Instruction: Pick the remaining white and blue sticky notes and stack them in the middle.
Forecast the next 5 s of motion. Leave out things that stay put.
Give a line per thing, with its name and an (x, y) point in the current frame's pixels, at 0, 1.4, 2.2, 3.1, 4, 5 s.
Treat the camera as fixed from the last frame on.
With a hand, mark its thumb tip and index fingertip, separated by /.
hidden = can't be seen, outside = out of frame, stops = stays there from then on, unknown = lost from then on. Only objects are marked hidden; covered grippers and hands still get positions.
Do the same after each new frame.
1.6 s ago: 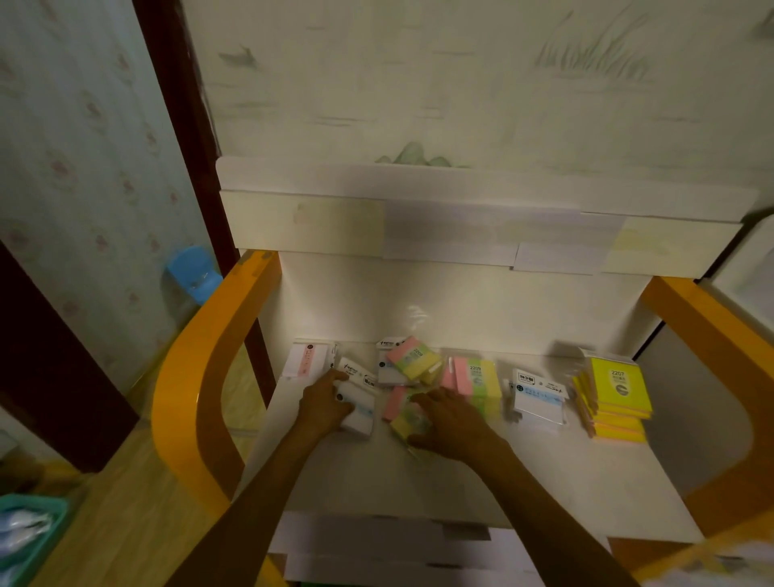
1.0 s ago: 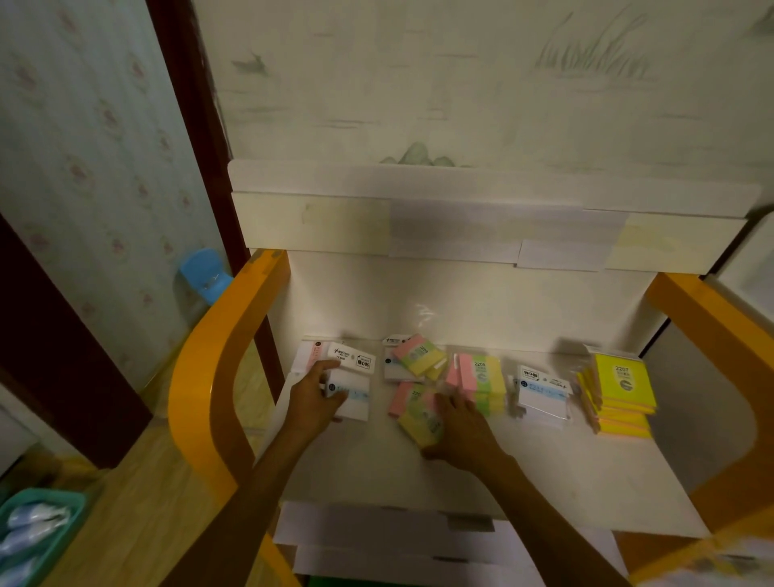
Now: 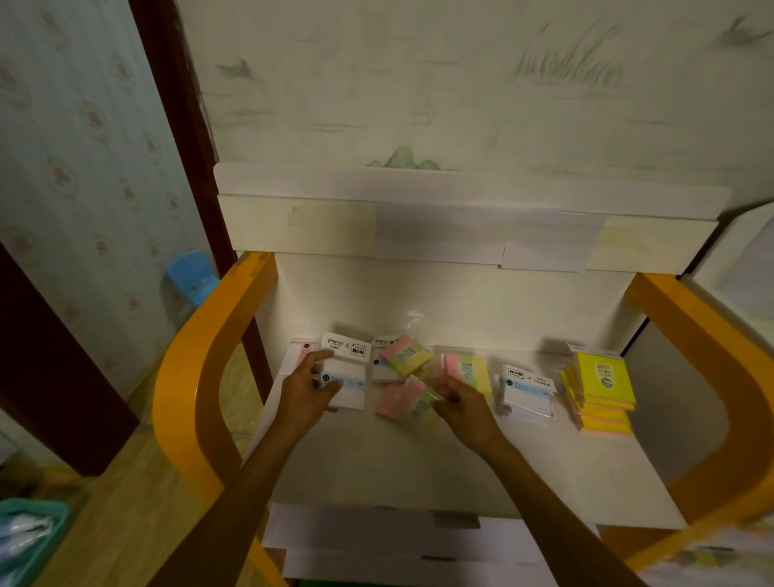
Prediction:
white and blue sticky note pack: (343, 373) (417, 319) (519, 355) (532, 384) stops
pink and green sticky note pack: (418, 399) (469, 367) hidden (473, 371) stops
left hand: (339, 384)/(333, 355) (407, 329)/(406, 300) (514, 362)/(506, 336) (482, 361)/(474, 341) (335, 369)/(323, 348) (331, 366)/(323, 343)
right hand: (434, 403)/(428, 388) (482, 348)/(472, 340) (582, 340)/(577, 322) (553, 353)/(548, 332) (422, 361)/(419, 341) (393, 430)/(404, 381)

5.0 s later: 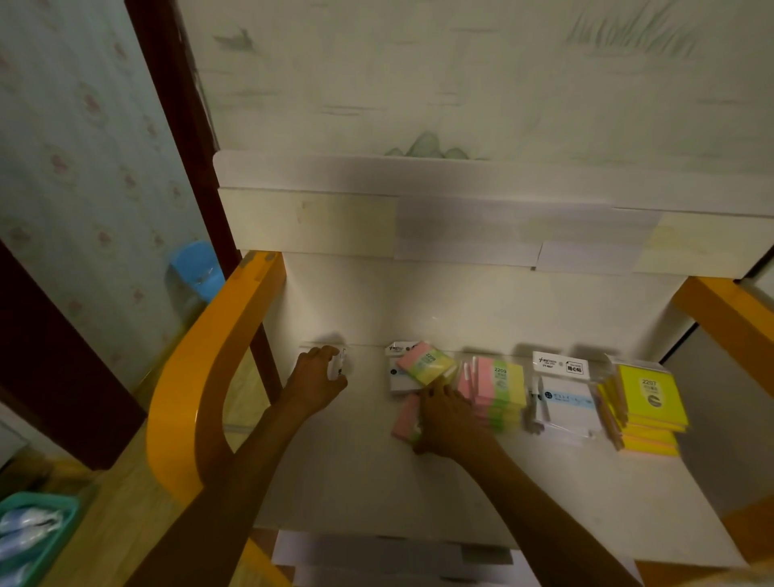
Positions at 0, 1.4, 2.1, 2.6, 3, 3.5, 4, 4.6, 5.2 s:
pink and green sticky note pack: (412, 420) (508, 350) (505, 363) (498, 378) (513, 385) hidden hidden hidden hidden
pink and green sticky note pack: (426, 363) (436, 366) (433, 346) (449, 347) (494, 357) (509, 376) stops
left hand: (345, 376)/(336, 351) (438, 374)/(423, 333) (432, 339)/(423, 314) (444, 339)/(436, 312) (491, 346)/(481, 321) (508, 371)/(482, 337) (465, 376)/(448, 345) (364, 383)/(347, 355) (338, 376)/(320, 343)
right hand: (414, 448)/(425, 392) (516, 380)/(511, 323) (514, 394)/(505, 333) (503, 403)/(497, 349) (545, 373)/(537, 336) (572, 378)/(564, 343) (545, 372)/(538, 339) (454, 366)/(450, 334) (435, 363)/(430, 335)

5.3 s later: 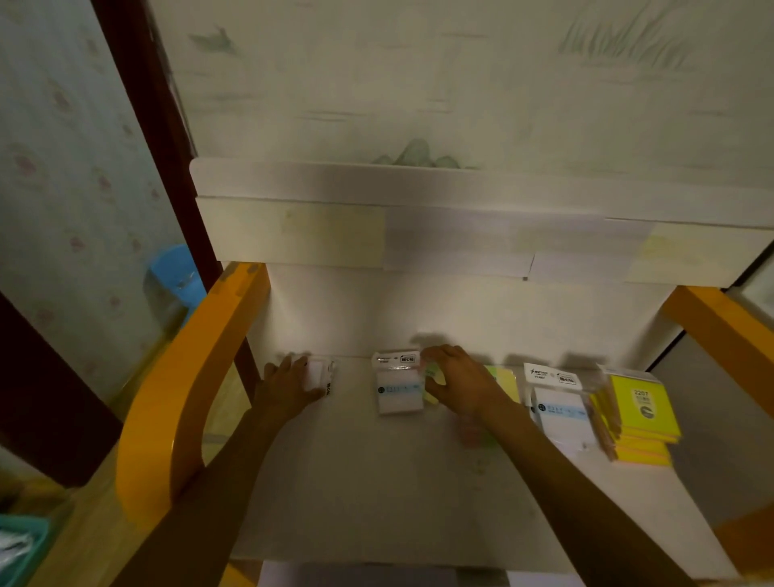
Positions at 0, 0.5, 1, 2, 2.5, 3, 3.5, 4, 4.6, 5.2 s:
white and blue sticky note pack: (398, 382) (398, 382) (393, 384) (407, 364) (530, 360) (552, 397) (560, 401) hidden hidden hidden
white and pink sticky note pack: (314, 375) (317, 384) (330, 370) (349, 365) (431, 358) (488, 359) (521, 363) (576, 388) (570, 400) (570, 400)
left hand: (327, 390)/(307, 353) (329, 392)/(298, 364) (316, 372)/(311, 350) (332, 367)/(325, 345) (413, 361)/(405, 336) (470, 362)/(458, 337) (504, 365)/(488, 343) (560, 384)/(538, 361) (566, 377)/(540, 350) (445, 375)/(424, 346)
right hand: (426, 377)/(422, 350) (434, 382)/(428, 356) (399, 404)/(401, 360) (410, 406)/(414, 345) (534, 408)/(537, 344) (568, 444)/(564, 382) (576, 420)/(573, 370) (628, 383)/(622, 347) (631, 381)/(624, 348) (546, 382)/(540, 348)

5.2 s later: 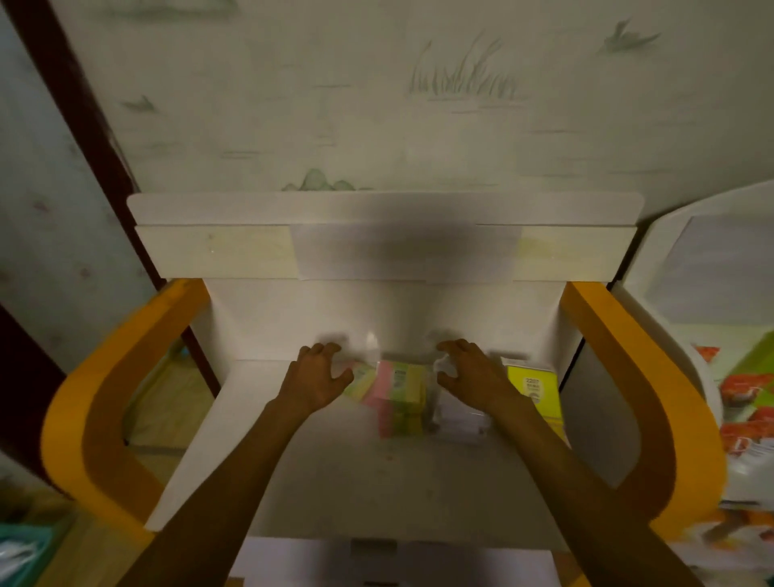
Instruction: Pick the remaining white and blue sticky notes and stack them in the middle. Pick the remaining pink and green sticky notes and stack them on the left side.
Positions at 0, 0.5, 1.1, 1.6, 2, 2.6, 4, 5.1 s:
pink and green sticky note pack: (359, 380) (359, 380) (355, 378) (327, 364) (381, 362) (412, 380) (399, 377) (399, 377)
yellow sticky note pack: (533, 390) (533, 390) (533, 390) (533, 390) (533, 390) (533, 390) (533, 390) (555, 375)
left hand: (351, 369)/(338, 345) (338, 390)/(319, 361) (357, 402)/(345, 371) (339, 384)/(322, 355) (395, 379)/(371, 349) (426, 382)/(407, 349) (435, 427)/(428, 398) (542, 411)/(525, 368)
right hand: (438, 372)/(437, 342) (389, 371)/(389, 341) (405, 371)/(409, 343) (418, 371)/(423, 343) (448, 380)/(454, 352) (503, 394)/(504, 360) (505, 406)/(542, 382) (540, 395)/(579, 362)

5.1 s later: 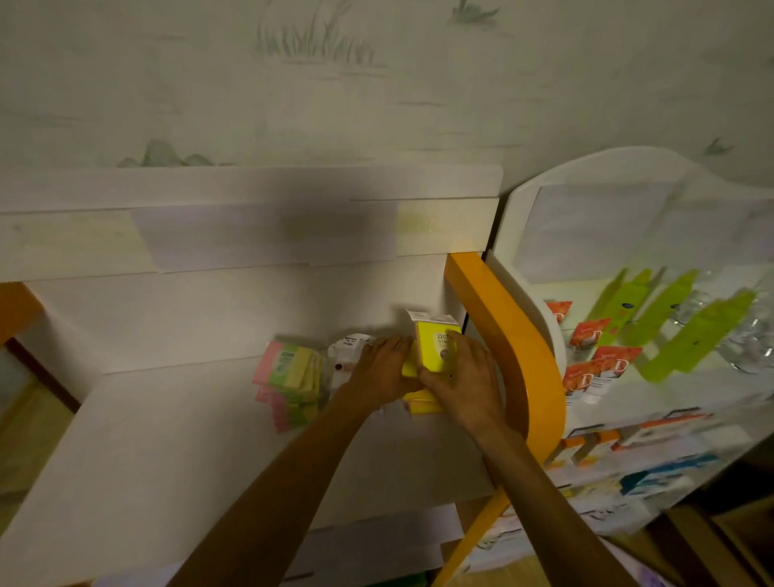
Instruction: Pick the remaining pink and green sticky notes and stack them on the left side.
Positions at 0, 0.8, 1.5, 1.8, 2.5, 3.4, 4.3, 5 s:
yellow sticky note pack: (437, 344) (352, 377) (338, 411) (356, 416) (411, 467) stops
yellow sticky note pack: hidden (427, 375) (407, 469) (406, 474) hidden hidden hidden hidden
yellow sticky note pack: hidden hidden (423, 375) (423, 375) (423, 375) (426, 369) (368, 365) (333, 397)
left hand: (428, 379)/(414, 340) (356, 408)/(334, 355) (345, 448)/(312, 383) (363, 454)/(334, 391) (421, 500)/(393, 440) (428, 394)/(413, 346) (365, 398)/(354, 336) (332, 435)/(317, 369)
right hand: (420, 365)/(454, 328) (410, 400)/(439, 359) (384, 538)/(412, 490) (404, 480)/(425, 442) (432, 413)/(436, 378) (436, 421)/(445, 385) (416, 385)/(435, 351) (400, 382)/(424, 354)

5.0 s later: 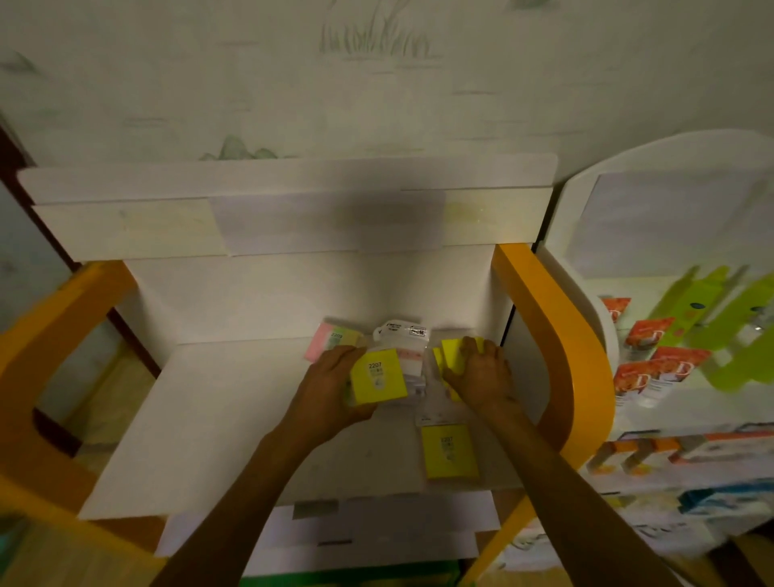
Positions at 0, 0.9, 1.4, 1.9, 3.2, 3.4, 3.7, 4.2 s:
yellow sticky note pack: (377, 375) (385, 380) (409, 397) (457, 452) stops
yellow sticky note pack: (461, 356) (447, 450) (453, 455) hidden hidden hidden hidden hidden
yellow sticky note pack: hidden (460, 367) (460, 367) (460, 367) (466, 363) (466, 361) (451, 333) (381, 359)
left hand: (375, 410)/(364, 349) (383, 415)/(367, 352) (409, 430)/(393, 367) (459, 483)/(446, 418) (458, 386)/(454, 349) (457, 387)/(456, 347) (445, 363)/(440, 313) (380, 391)/(370, 337)
right hand: (442, 368)/(467, 343) (426, 463)/(451, 427) (468, 413)/(473, 382) (477, 382)/(479, 352) (482, 385)/(489, 356) (480, 381)/(488, 355) (483, 377)/(490, 349) (442, 380)/(465, 356)

